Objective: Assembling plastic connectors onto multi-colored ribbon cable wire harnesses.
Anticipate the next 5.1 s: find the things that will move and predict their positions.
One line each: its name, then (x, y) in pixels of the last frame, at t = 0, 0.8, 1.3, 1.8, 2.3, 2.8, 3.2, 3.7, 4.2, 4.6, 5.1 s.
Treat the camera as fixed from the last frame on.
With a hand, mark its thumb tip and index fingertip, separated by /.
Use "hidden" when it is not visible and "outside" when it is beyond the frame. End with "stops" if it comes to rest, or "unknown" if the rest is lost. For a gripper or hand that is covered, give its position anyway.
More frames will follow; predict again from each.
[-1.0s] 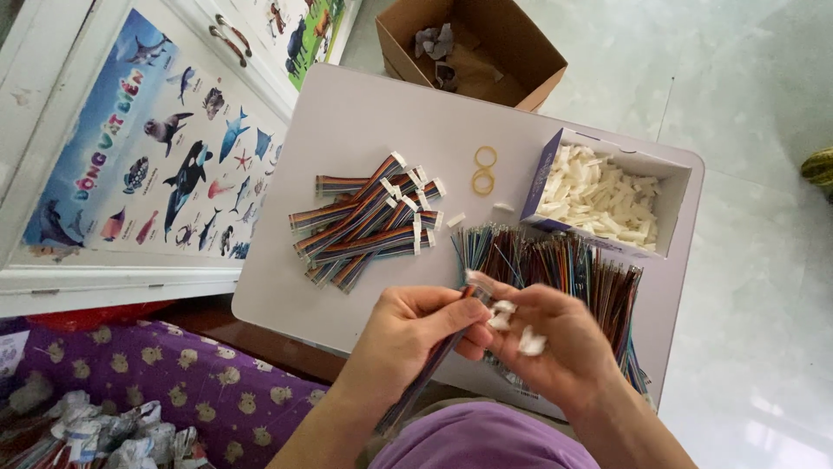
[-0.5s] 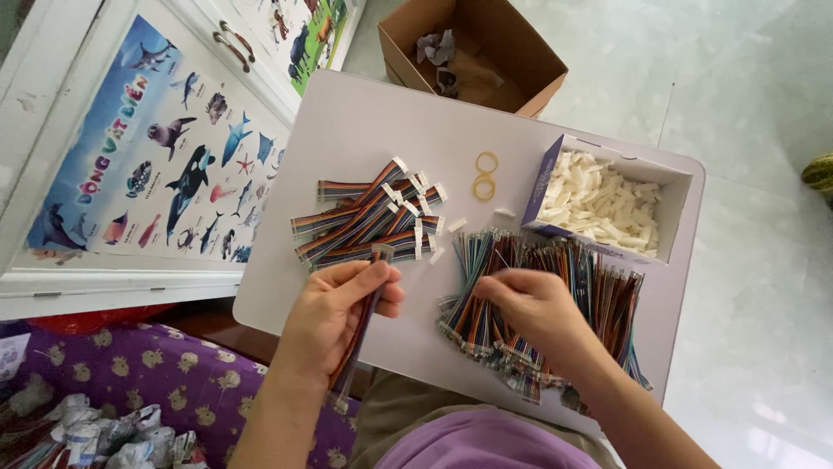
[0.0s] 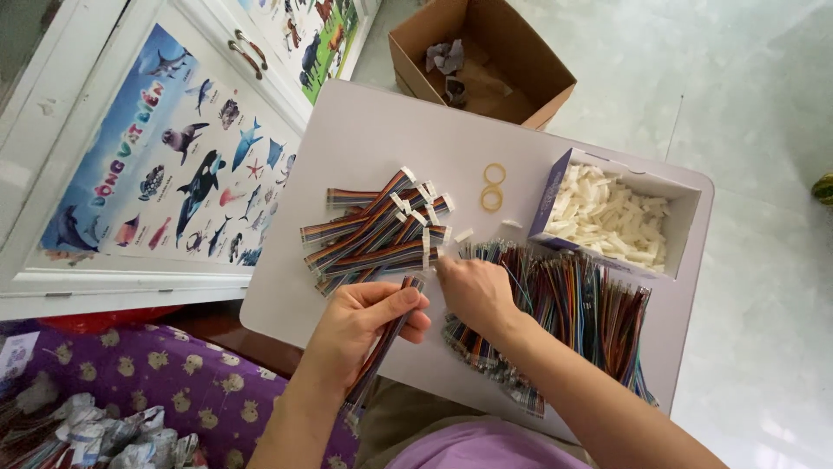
multi-colored ribbon cable: (384, 341) (422, 384) (404, 401) (407, 395) (409, 388) (409, 390) (405, 386) stops
white plastic connector: (433, 263) (451, 311) (485, 354) (495, 356) (496, 356) (493, 356) stops
left hand: (409, 290)/(420, 302) (465, 340)/(473, 351) (469, 375)/(468, 391) (470, 371)/(471, 386) (471, 369)/(468, 382) (474, 373)/(469, 384) (472, 371)/(466, 382) (471, 369)/(463, 379) (466, 363)/(460, 374) (470, 368)/(462, 380) (471, 368)/(466, 377)
right hand: (446, 274)/(446, 267) (463, 292)/(446, 287) (496, 346)/(481, 344) (504, 347)/(486, 339) (502, 347)/(485, 343) (503, 346)/(490, 342) (490, 349)/(483, 347) stops

